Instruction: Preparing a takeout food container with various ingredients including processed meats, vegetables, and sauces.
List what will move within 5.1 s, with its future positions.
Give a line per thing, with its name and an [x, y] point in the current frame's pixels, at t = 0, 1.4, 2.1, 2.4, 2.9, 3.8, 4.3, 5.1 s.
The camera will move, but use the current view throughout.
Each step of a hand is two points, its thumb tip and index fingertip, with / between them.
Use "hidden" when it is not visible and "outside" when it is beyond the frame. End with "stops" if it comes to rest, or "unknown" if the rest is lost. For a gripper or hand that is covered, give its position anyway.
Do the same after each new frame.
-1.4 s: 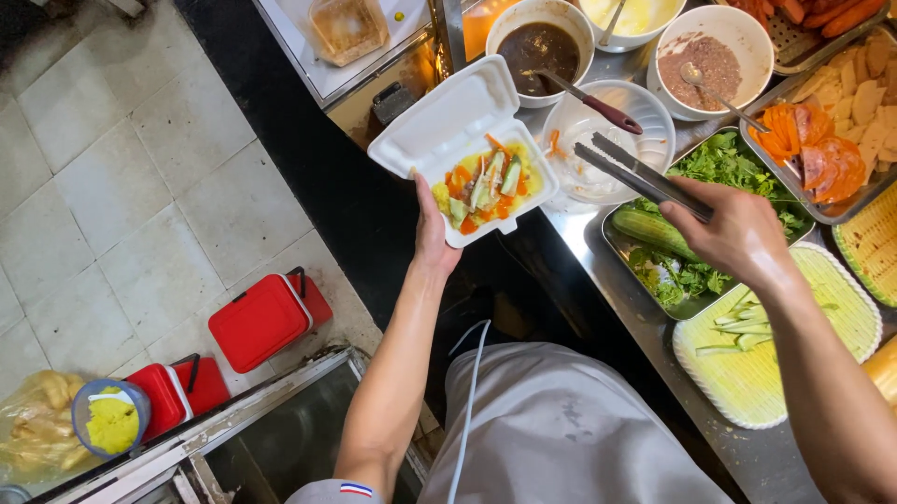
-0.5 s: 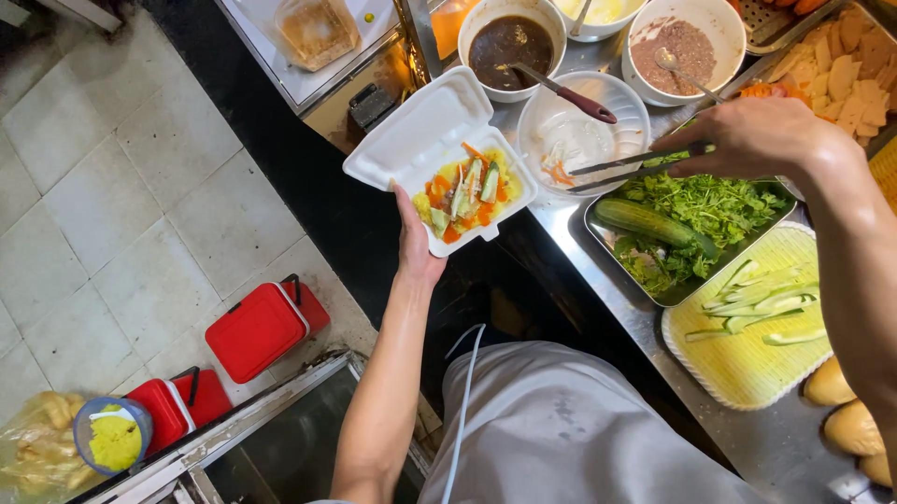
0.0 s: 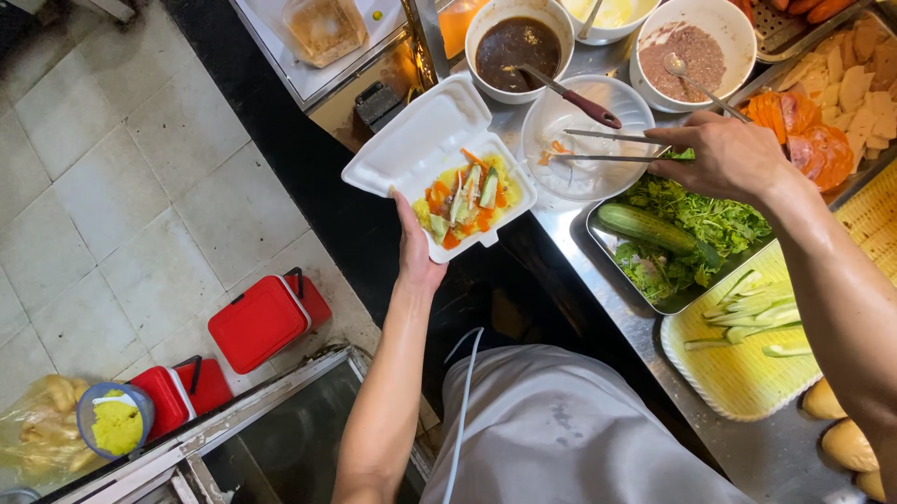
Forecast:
white foam clamshell container: [442, 171] [521, 161] [677, 125] [688, 111] [694, 79] [652, 44] [597, 53] [591, 58]
metal tongs: [631, 147] [577, 245] [852, 233] outside outside [841, 123] [820, 45] [765, 8]
pinch of pickled vegetable shreds: [552, 151] [448, 233] [717, 174] [736, 154] [768, 105] [703, 60] hidden hidden
orange-rimmed ham slice: hidden hidden [838, 181] [870, 122] [662, 136] [622, 98] [575, 101] [569, 102]
pale pork roll slice: hidden hidden hidden hidden outside [681, 82] [630, 86] [623, 91]
left hand: [395, 194]/[433, 174] [456, 165]/[505, 155] [606, 123]/[637, 122] [616, 117]/[644, 115] [616, 95]/[653, 93] [575, 54]/[618, 58] [526, 54]/[565, 55] [522, 53]/[562, 57]
right hand: [652, 172]/[647, 136] [614, 292]/[620, 247] [867, 272]/[896, 255] outside outside [867, 164]/[886, 132] [824, 59]/[841, 43] [770, 23]/[780, 4]

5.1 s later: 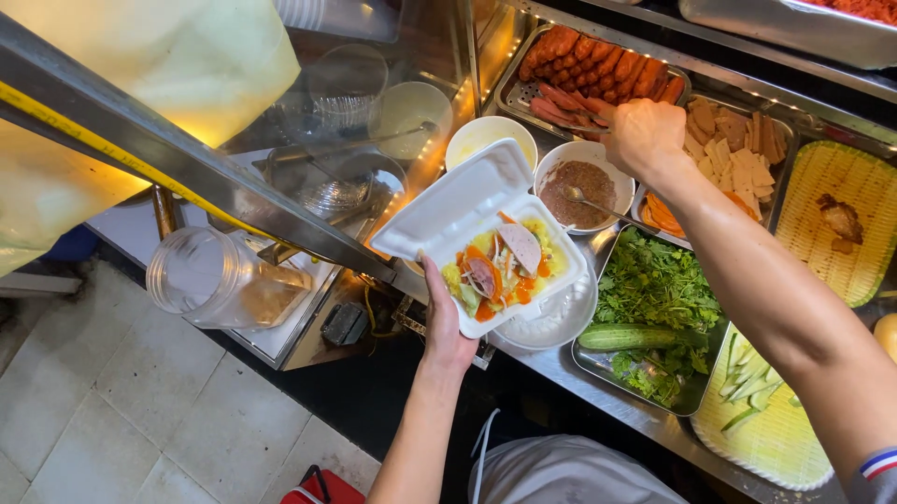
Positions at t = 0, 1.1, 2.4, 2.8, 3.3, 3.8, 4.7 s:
white foam clamshell container: [482, 239] [503, 254] [868, 471] outside stops
metal tongs: [603, 120] [653, 156] outside outside outside outside outside
orange-rimmed ham slice: [481, 274] [493, 291] [863, 476] hidden hidden hidden hidden
pale pork roll slice: [521, 246] [538, 270] hidden hidden outside outside hidden
red sausage strips: [568, 106] [579, 118] outside outside outside outside outside
left hand: [423, 259]/[459, 235] [441, 265]/[483, 250] [866, 447]/[816, 438] outside outside/[887, 452] [891, 446]/[887, 442] outside
right hand: [611, 137]/[611, 120] [674, 176]/[675, 153] outside outside outside outside outside

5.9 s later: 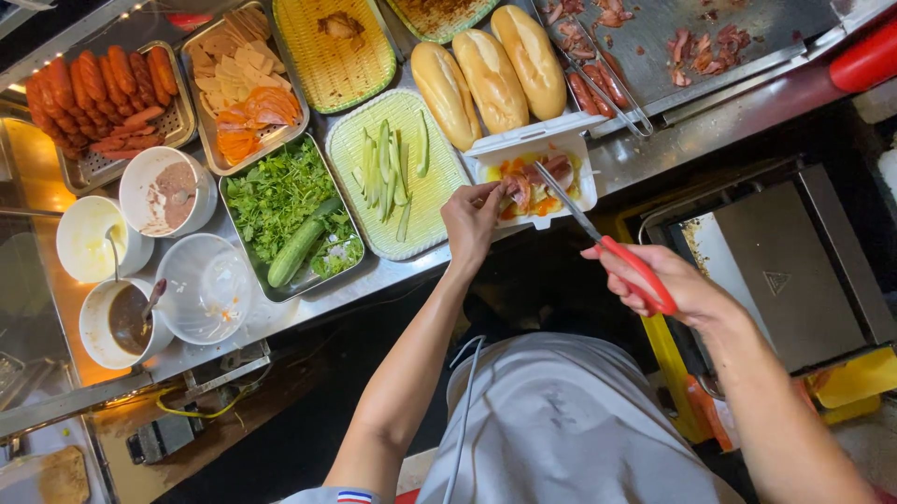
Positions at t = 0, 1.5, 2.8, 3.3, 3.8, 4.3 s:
red-handled scissors: [605, 244] hidden hidden outside stops
left hand: [502, 187]/[497, 184] outside outside outside outside/[604, 492] [533, 172]/[545, 159]
right hand: [612, 261]/[590, 258] outside outside outside outside [647, 292]/[628, 278]

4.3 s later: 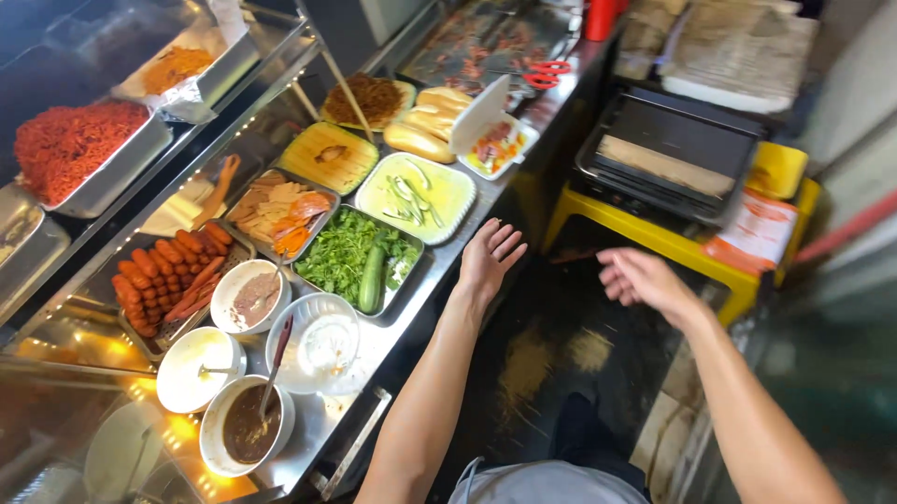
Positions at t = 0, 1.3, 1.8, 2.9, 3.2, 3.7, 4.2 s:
white foam clamshell container: [492, 133] [461, 108] [420, 115] [424, 96] [421, 87] stops
metal tongs: hidden [505, 79] [505, 79] [458, 72] [487, 73] [466, 75] [446, 72]
pale pork roll slice: hidden [482, 141] [457, 147] [453, 132] [452, 125] stops
red sausage strips: hidden [469, 146] [442, 148] [439, 136] [438, 129] stops
left hand: [491, 224]/[496, 218] [427, 162]/[439, 162] [397, 170]/[418, 164] [403, 156]/[417, 157] [400, 146]/[415, 147] stops
right hand: [618, 259]/[602, 262] [494, 122]/[488, 128] [481, 111]/[467, 102] [476, 83]/[472, 63] [495, 93]/[497, 71] [481, 87]/[474, 62] [462, 85]/[455, 67]

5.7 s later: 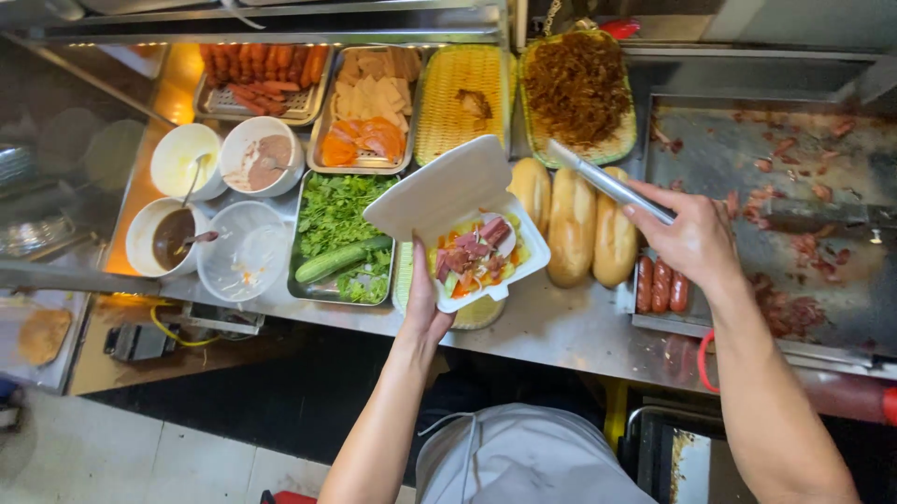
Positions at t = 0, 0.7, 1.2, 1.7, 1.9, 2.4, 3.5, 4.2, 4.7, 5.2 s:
white foam clamshell container: [460, 227] [337, 193] [350, 178] [300, 221] [234, 258] [99, 272] [87, 229] [79, 226] [92, 233] [91, 231]
metal tongs: [612, 186] [487, 131] [458, 193] [401, 251] [343, 208] [43, 5] [36, 0] [37, 4] outside outside
pale pork roll slice: [505, 239] [378, 203] [387, 193] [321, 238] [289, 260] [146, 264] [122, 230] [114, 226] [128, 234] [126, 229]
red sausage strips: [485, 237] [361, 201] [371, 188] [330, 225] [269, 257] [124, 263] [105, 223] [97, 220] [110, 226] [110, 222]
grilled meat scraps: [469, 260] [359, 225] [374, 212] [335, 255] [280, 286] hidden hidden hidden hidden hidden
roast pork slice: [474, 104] [452, 105] [352, 157] [288, 249] [255, 279] [105, 285] [67, 241] [58, 239] [71, 246] [73, 243]
clump of pale crumbled topping: hidden hidden hidden hidden hidden [121, 19] [121, 19] [87, 24] outside outside
left hand: [415, 239]/[448, 225] [292, 217]/[336, 196] [308, 199]/[351, 183] [252, 251]/[300, 222] [189, 297]/[241, 259] [47, 313]/[94, 275] [28, 250]/[91, 227] [25, 249]/[82, 223] [37, 255]/[95, 229] [37, 254]/[93, 227]
right hand: [627, 208]/[634, 178] [500, 150]/[493, 125] [470, 227]/[478, 192] [429, 279]/[419, 234] [371, 238]/[354, 189] [85, 25]/outside [75, 21]/outside [58, 10]/outside outside [77, 15]/outside

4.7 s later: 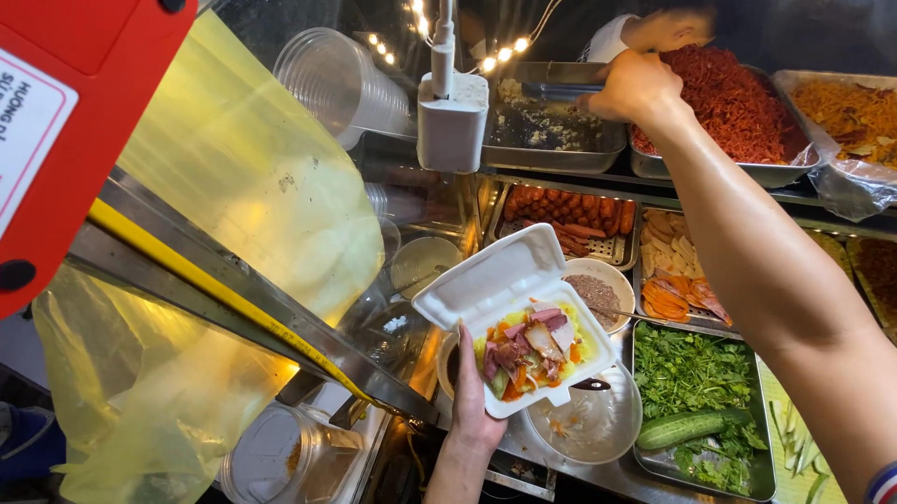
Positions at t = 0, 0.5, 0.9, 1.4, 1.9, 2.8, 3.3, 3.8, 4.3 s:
white foam clamshell container: [514, 321] [512, 318] [498, 290] [535, 272] [593, 327] [801, 431] outside [838, 482] [630, 484]
metal tongs: [563, 92] [524, 96] [549, 91] [662, 339] [770, 430] outside outside outside [874, 464]
pale pork roll slice: [563, 336] [560, 329] [543, 301] hidden hidden hidden hidden hidden hidden
red sausage strips: [541, 321] [540, 316] [523, 290] hidden hidden hidden hidden hidden hidden
roast pork slice: [542, 342] [540, 337] [524, 307] hidden hidden hidden hidden hidden hidden
clump of pale crumbled topping: [514, 92] [496, 91] [499, 76] [555, 294] [606, 365] [739, 459] outside [767, 484] [601, 478]
left hand: [461, 330]/[499, 314] [459, 329]/[497, 310] [449, 314]/[482, 296] [481, 301]/[518, 281] [534, 350]/[579, 335] [736, 457]/[771, 433] [814, 494]/outside [752, 483]/outside outside/[627, 490]
right hand: [577, 106]/[596, 80] [546, 118]/[557, 101] [570, 112]/[571, 86] [709, 373]/[691, 328] [806, 490]/[799, 432] outside outside outside outside

